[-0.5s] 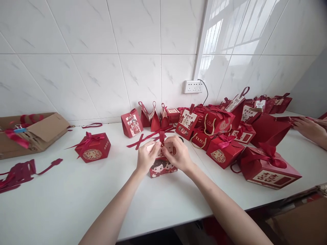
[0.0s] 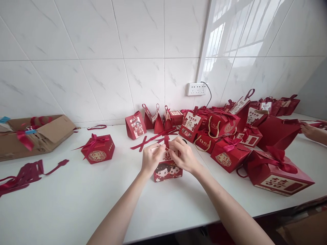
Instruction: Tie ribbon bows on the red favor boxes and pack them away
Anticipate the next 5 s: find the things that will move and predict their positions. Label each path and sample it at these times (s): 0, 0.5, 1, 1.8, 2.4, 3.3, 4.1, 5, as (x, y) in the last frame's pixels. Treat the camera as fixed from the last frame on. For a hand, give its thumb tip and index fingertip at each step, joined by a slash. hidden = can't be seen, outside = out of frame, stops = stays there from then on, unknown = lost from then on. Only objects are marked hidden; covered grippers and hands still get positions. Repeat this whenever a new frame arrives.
red favor box with cartoon couple: (168, 165) (167, 166) (167, 166) (168, 166) (168, 165) (170, 164) (163, 151) (166, 173)
left hand: (164, 145)/(163, 154) (165, 145)/(160, 157) (164, 145)/(162, 157) (165, 146)/(166, 152) (166, 149)/(167, 151) (170, 153)/(171, 157) unknown
right hand: (171, 149)/(167, 148) (172, 151)/(166, 149) (172, 150)/(166, 150) (169, 147)/(171, 139) (169, 148)/(168, 138) (175, 145)/(176, 147) (164, 152)/(162, 143) (171, 156)/(164, 154)

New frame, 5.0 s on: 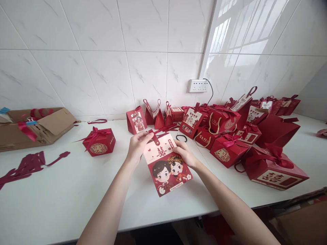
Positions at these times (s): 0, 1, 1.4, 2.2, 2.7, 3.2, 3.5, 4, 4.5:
red favor box with cartoon couple: (167, 165) (167, 147) (167, 153) (168, 157) (168, 158) (167, 158) (170, 159) (174, 163) (160, 148)
left hand: (154, 133)/(153, 135) (165, 147)/(166, 148) (168, 146)/(168, 148) (161, 143)/(162, 137) (167, 145)/(164, 145) (167, 144)/(166, 146) (170, 147)/(168, 149) (173, 149)/(171, 152) (156, 138)/(161, 135)
right hand: (172, 149)/(164, 148) (174, 143)/(172, 144) (173, 143)/(173, 144) (170, 142)/(170, 147) (170, 143)/(170, 146) (170, 143)/(170, 146) (176, 141)/(173, 135) (174, 137)/(176, 137) (155, 158)/(159, 141)

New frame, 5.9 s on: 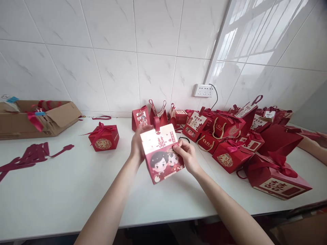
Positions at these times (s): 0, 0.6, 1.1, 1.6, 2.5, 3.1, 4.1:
red favor box with cartoon couple: (162, 154) (163, 150) (174, 163) (172, 158) (177, 147) (169, 155) (178, 171)
right hand: (173, 146)/(180, 153) (176, 146)/(180, 145) (180, 143)/(181, 136) (183, 139)/(183, 137) unknown

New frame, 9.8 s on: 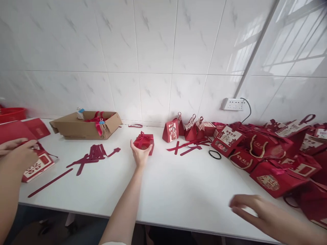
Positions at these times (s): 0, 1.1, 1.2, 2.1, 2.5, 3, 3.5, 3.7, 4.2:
red hexagonal favor box with ribbon bow: (144, 144) (198, 150) (199, 151) (198, 153) (198, 152) (203, 151) (199, 153) stops
left hand: (150, 144)/(131, 140) (192, 144)/(187, 151) (196, 149)/(190, 154) (191, 150)/(187, 155) (193, 151)/(188, 156) (200, 158)/(194, 161) (194, 151)/(191, 145) (195, 152)/(191, 148) (192, 149)/(188, 151)
right hand: (229, 205)/(231, 209) (209, 150)/(202, 147) (212, 149)/(204, 148) (207, 153)/(210, 159) (207, 155)/(208, 159) (211, 150)/(210, 154) (206, 157)/(205, 158) (208, 155)/(207, 157) (213, 149)/(214, 158)

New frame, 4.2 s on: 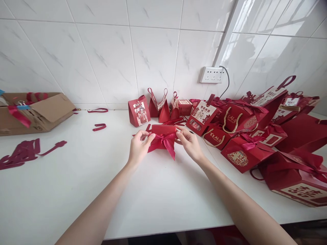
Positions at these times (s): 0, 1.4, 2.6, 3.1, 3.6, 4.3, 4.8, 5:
red hexagonal favor box with ribbon bow: (163, 138) (156, 140) (159, 140) (159, 141) stops
left hand: (155, 134)/(150, 137) (159, 137)/(151, 127) (160, 138)/(147, 132) (161, 139)/(147, 133) (161, 140)/(149, 133) (162, 142)/(150, 133) (164, 145)/(153, 133) (165, 145)/(153, 128)
right hand: (177, 131)/(180, 142) (166, 144)/(170, 148) (146, 163)/(150, 171) (147, 157)/(149, 167) (160, 168)/(164, 171) (172, 171)/(177, 173) (180, 130)/(184, 144) (170, 136)/(175, 147)

